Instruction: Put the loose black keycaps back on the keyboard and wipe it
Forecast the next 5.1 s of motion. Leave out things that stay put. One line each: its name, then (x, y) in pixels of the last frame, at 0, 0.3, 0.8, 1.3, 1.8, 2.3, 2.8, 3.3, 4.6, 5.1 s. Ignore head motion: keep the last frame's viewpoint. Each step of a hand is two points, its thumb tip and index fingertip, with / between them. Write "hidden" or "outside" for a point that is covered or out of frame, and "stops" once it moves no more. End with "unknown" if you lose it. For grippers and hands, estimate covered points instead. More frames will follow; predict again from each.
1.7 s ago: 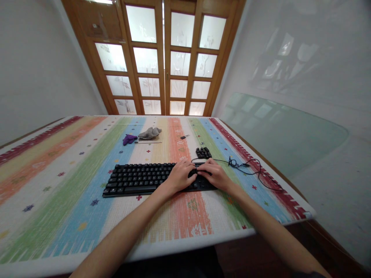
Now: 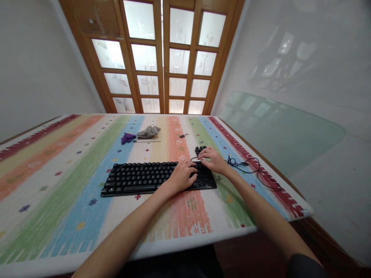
black keycap: hidden (198, 148) (196, 146) (199, 157) (201, 169) (201, 168) (203, 168) hidden hidden hidden
black keycap: hidden hidden hidden hidden hidden hidden hidden hidden (203, 153) (204, 169)
right hand: (201, 159)/(197, 162) (200, 147)/(197, 147) (198, 146)/(194, 145) (200, 160)/(197, 159) (204, 171)/(201, 172) (204, 170)/(200, 171) (204, 172)/(202, 174) (204, 169)/(202, 173) (203, 155)/(202, 153) (207, 171)/(204, 171)

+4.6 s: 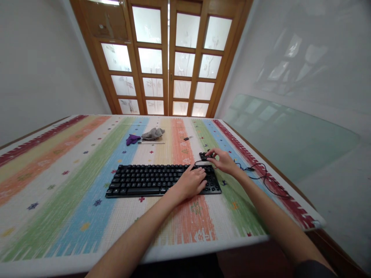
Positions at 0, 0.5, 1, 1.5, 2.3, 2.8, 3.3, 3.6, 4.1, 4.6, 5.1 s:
black keycap: (207, 157) (208, 173) (208, 174) (207, 174) hidden hidden hidden hidden hidden hidden hidden
black keycap: hidden hidden hidden hidden hidden (210, 150) (211, 149) (216, 156) (214, 175) (213, 176) hidden
left hand: (207, 182)/(208, 180) (206, 178)/(209, 175) (206, 178)/(210, 176) (206, 179)/(210, 176) (211, 188)/(213, 175) (213, 192)/(212, 177) (212, 191)/(213, 176) (211, 191)/(212, 174) (213, 187)/(217, 173) (213, 188)/(214, 175) (211, 188)/(212, 175)
right hand: (208, 159)/(207, 157) (212, 176)/(208, 176) (213, 175)/(207, 175) (208, 181)/(204, 177) (216, 159)/(214, 160) (210, 150)/(210, 151) (212, 149)/(211, 148) (216, 157)/(216, 154) (214, 176)/(214, 176) (212, 176)/(214, 180) (215, 176)/(214, 172)

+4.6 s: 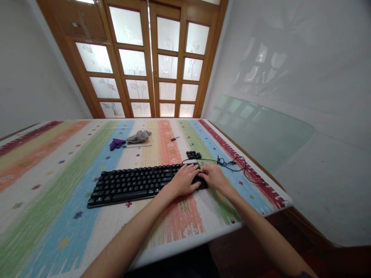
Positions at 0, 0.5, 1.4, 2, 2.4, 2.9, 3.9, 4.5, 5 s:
black keycap: hidden hidden (198, 154) (207, 179) (203, 180) (203, 180) hidden hidden hidden
right hand: (199, 173)/(201, 176) (201, 172)/(200, 169) (199, 157)/(196, 150) (208, 182)/(204, 176) (205, 185)/(201, 179) (205, 184)/(202, 183) (205, 186)/(204, 186) (196, 157)/(196, 152) (196, 159)/(196, 155)

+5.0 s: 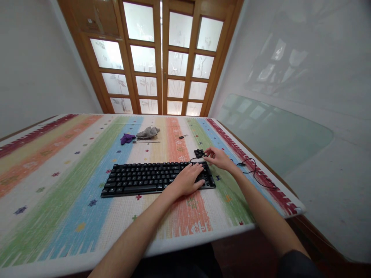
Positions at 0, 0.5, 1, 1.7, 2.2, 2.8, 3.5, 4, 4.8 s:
black keycap: (205, 156) (209, 182) (207, 183) (206, 184) hidden hidden hidden hidden hidden
black keycap: hidden hidden (197, 154) (200, 155) (199, 167) (201, 183) (202, 184) (203, 184) hidden
left hand: (204, 182)/(204, 170) (198, 161)/(200, 159) (197, 156)/(197, 155) (197, 157)/(199, 158) (201, 170)/(202, 168) (199, 185)/(202, 184) (201, 186)/(198, 189) stops
right hand: (204, 158)/(205, 155) (208, 185)/(207, 183) (208, 184)/(206, 183) (207, 184)/(207, 188) (209, 183)/(207, 175) (206, 186)/(204, 185) (206, 185)/(204, 190) (207, 187)/(203, 191) (206, 151)/(203, 148)

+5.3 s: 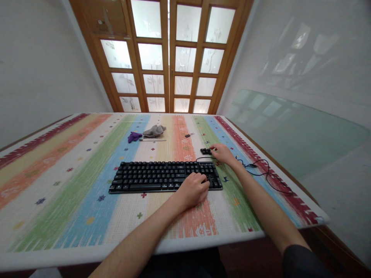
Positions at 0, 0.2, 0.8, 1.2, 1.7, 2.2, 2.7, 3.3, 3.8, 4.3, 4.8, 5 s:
black keycap: (210, 151) (210, 152) (212, 153) (213, 175) (214, 176) (214, 176) (213, 177) (215, 178) (214, 177) hidden hidden hidden
black keycap: hidden hidden hidden hidden hidden hidden (201, 150) (205, 152) (205, 152) (205, 152) (201, 163) (202, 168)
left hand: (208, 187)/(206, 189) (208, 188)/(206, 189) (207, 188)/(209, 186) (205, 177)/(204, 171) (200, 161)/(200, 156) (202, 155)/(202, 153) (200, 153)/(202, 150) (203, 153)/(205, 153) (202, 153)/(205, 156) (202, 154)/(206, 154) (202, 167)/(204, 166) (204, 172)/(206, 172)
right hand: (212, 151)/(209, 150) (211, 153)/(209, 153) (212, 155)/(209, 152) (216, 177)/(212, 176) (215, 178)/(214, 178) (215, 180)/(213, 180) (215, 180)/(213, 180) (215, 181)/(214, 181) (212, 187)/(213, 187) (212, 190)/(212, 186) (212, 156)/(209, 155) (209, 155)/(205, 154)

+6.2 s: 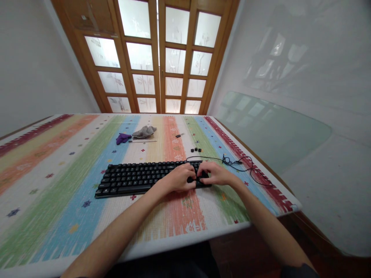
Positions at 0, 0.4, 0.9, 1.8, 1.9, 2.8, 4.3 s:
black keycap: (192, 150) (192, 150) (192, 150) (192, 150) (192, 150) (193, 147) (193, 171)
black keycap: (197, 149) (197, 149) (197, 149) (197, 149) (197, 149) (197, 147) (197, 172)
left hand: (195, 183)/(195, 183) (197, 185)/(194, 183) (198, 185)/(194, 183) (198, 167)/(194, 169) (193, 158)/(193, 158) (193, 149)/(194, 148) (190, 175)/(194, 175)
right hand: (201, 180)/(198, 178) (201, 178)/(203, 180) (201, 178)/(199, 180) (203, 166)/(199, 167) (203, 159)/(199, 159) (195, 149)/(193, 148) (199, 175)/(196, 174)

